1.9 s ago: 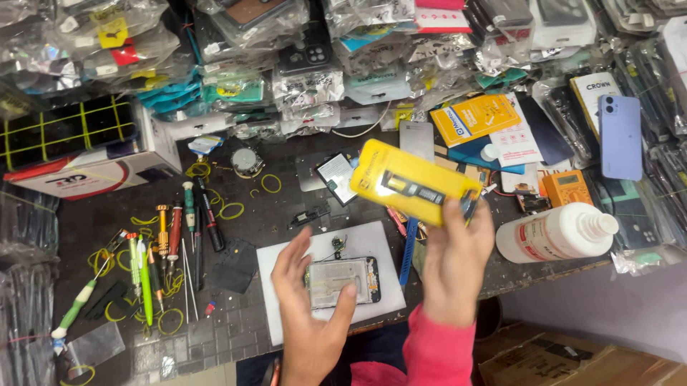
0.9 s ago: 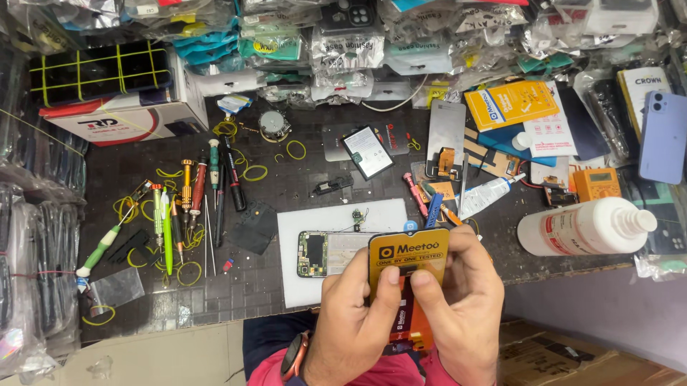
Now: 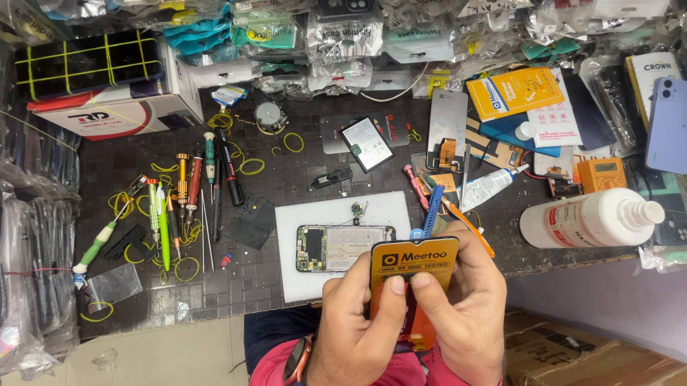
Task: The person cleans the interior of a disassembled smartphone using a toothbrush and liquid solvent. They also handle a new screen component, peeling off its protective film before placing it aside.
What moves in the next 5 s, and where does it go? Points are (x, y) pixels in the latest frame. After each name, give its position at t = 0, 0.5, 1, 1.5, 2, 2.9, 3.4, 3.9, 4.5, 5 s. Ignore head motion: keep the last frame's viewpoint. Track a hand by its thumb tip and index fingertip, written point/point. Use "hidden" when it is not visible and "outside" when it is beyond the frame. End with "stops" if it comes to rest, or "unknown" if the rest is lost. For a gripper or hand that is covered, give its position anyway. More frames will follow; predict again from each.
yellow-backed Meetoo replacement phone screen: (411, 293) (413, 296) (413, 304) (413, 306) (413, 304) (375, 256) (378, 262) (383, 267) stops
left hand: (400, 280)/(409, 263) (398, 280)/(415, 265) (401, 287)/(417, 267) (403, 290)/(417, 273) (401, 285)/(417, 275) (353, 239)/(371, 237) (374, 247)/(378, 231) (367, 244)/(383, 240) (367, 246)/(386, 242) (366, 246)/(389, 227)
right hand: (415, 273)/(427, 249) (419, 276)/(428, 251) (421, 282)/(432, 257) (423, 285)/(433, 254) (425, 275)/(435, 242) (418, 294)/(414, 269) (433, 294)/(414, 274) (437, 295)/(416, 278) (444, 296)/(419, 286) (443, 307)/(421, 280)

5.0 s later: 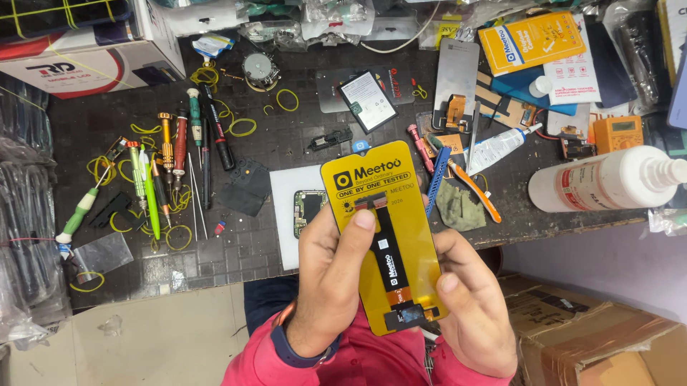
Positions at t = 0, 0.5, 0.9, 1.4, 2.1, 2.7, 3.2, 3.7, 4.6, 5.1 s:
yellow-backed Meetoo replacement phone screen: (382, 238) (372, 235) (372, 231) (370, 227) (362, 199) (441, 62) (487, 47) (477, 48) (467, 63) (462, 72)
left hand: (364, 214)/(389, 193) (360, 216)/(383, 182) (360, 214)/(380, 182) (357, 210)/(375, 179) (340, 171)/(373, 129) (419, 36)/outside unknown
right hand: (445, 278)/(421, 248) (402, 305)/(414, 243) (401, 303)/(415, 244) (407, 300)/(411, 244) (448, 239)/(443, 204) (516, 95)/(597, 32) (433, 137)/(503, 97) (425, 158)/(468, 115) (437, 150)/(507, 110) (436, 156)/(485, 129)

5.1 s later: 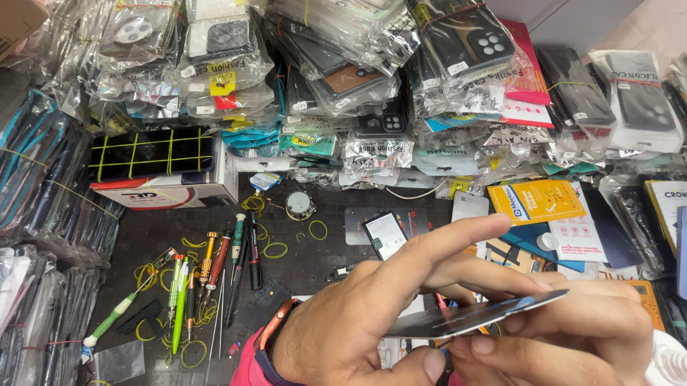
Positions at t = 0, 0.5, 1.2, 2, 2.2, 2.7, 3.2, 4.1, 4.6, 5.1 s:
yellow-backed Meetoo replacement phone screen: (468, 316) (472, 324) (473, 335) (450, 334) (448, 341) (448, 342) (449, 340) (455, 343) (451, 332) (450, 332)
left hand: (466, 352)/(481, 217) (500, 353)/(459, 215) (490, 324)/(473, 264) (485, 304)/(457, 261) (493, 314)/(463, 273) (496, 304)/(459, 271) (499, 306)/(459, 269) (492, 306)/(465, 275) (506, 306)/(465, 256) (500, 309)/(462, 260)
right hand: (452, 346)/(489, 345) (491, 350)/(491, 294) (464, 304)/(464, 279) (482, 312)/(479, 306) (485, 319)/(473, 303) (483, 318)/(469, 299) (483, 315)/(471, 304) (476, 311)/(474, 310) (481, 319)/(471, 304) (478, 318)/(470, 299)

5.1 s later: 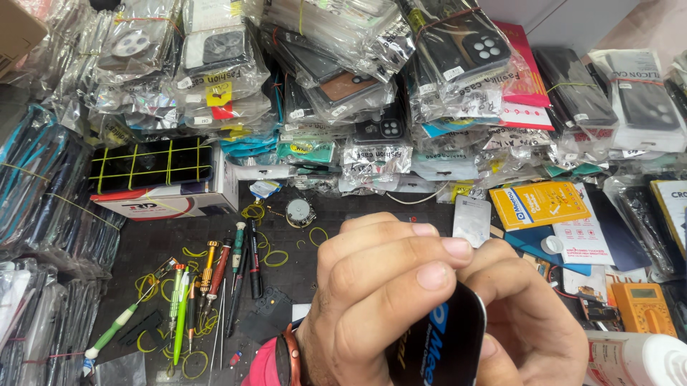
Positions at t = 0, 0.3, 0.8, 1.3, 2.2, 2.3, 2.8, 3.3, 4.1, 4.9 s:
yellow-backed Meetoo replacement phone screen: (437, 339) (438, 341) (443, 337) (448, 338) (448, 331) (450, 329) (449, 327) (452, 326) (446, 317) (427, 284)
left hand: (483, 316)/(440, 268) (487, 324)/(443, 270) (481, 309)/(454, 261) (480, 311)/(459, 260) (484, 327)/(457, 251) (485, 324)/(452, 255) (484, 324)/(453, 255) (488, 330)/(452, 253) (490, 325)/(451, 249) (448, 319)/(432, 210)
right hand: (466, 325)/(460, 305) (462, 329)/(464, 312) (453, 313)/(463, 301) (466, 319)/(464, 313) (469, 319)/(463, 312) (467, 314)/(462, 307) (470, 322)/(470, 301) (467, 324)/(473, 308) (475, 335)/(470, 309) (438, 324)/(469, 313)

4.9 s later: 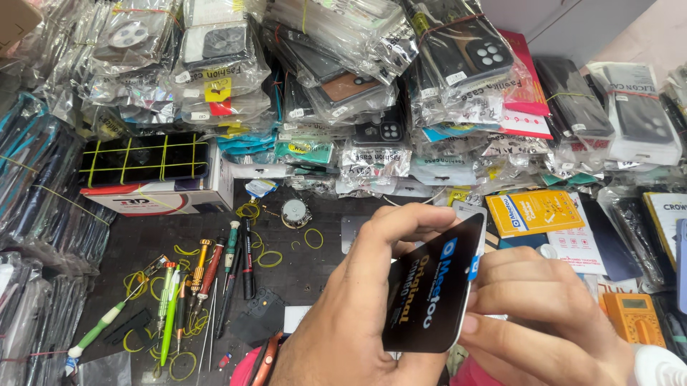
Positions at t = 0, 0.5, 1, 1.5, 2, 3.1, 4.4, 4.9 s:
yellow-backed Meetoo replacement phone screen: (432, 286) (436, 288) (437, 288) (436, 287) (432, 286) (439, 307) (442, 311) (443, 314)
left hand: (453, 321)/(441, 212) (453, 330)/(442, 215) (446, 327)/(444, 218) (444, 335)/(445, 217) (430, 339)/(443, 218) (457, 376)/(454, 238) (467, 374)/(476, 247) (461, 374)/(474, 252)
right hand: (440, 327)/(474, 316) (452, 343)/(469, 321) (454, 352)/(469, 325) (439, 343)/(462, 322) (428, 328)/(454, 317) (451, 371)/(462, 338) (443, 364)/(464, 349) (442, 355)/(458, 352)

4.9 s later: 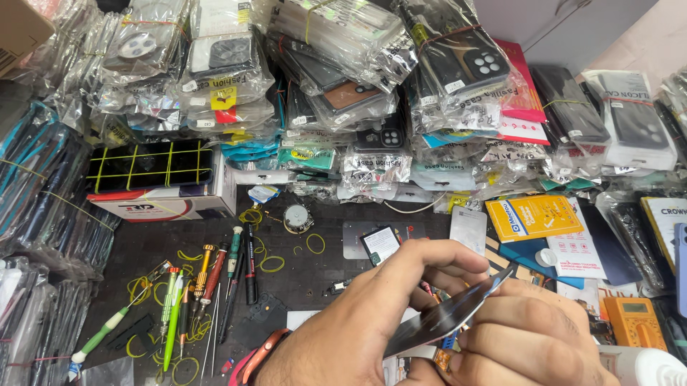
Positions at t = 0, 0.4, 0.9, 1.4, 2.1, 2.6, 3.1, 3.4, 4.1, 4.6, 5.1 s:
yellow-backed Meetoo replacement phone screen: (444, 314) (442, 318) (404, 301) (400, 301) (383, 290) (345, 259) (406, 277) (484, 230) (577, 239) (548, 257) (485, 265)
left hand: (461, 370)/(474, 253) (456, 366)/(468, 254) (405, 316)/(440, 240) (393, 287)/(439, 237) (369, 254)/(420, 218) (311, 222)/(375, 167) (384, 229)/(413, 196) (406, 263)/(421, 216) (445, 294)/(442, 260) (428, 281)/(422, 257) (369, 276)/(361, 252)
right hand: (444, 356)/(459, 352) (439, 360)/(457, 351) (448, 324)/(482, 337) (439, 319)/(437, 315) (409, 292)/(410, 269) (423, 327)/(426, 242) (410, 326)/(407, 246) (463, 275)/(474, 223) (535, 260)/(548, 231) (510, 274)/(563, 203) (542, 269)/(537, 210)

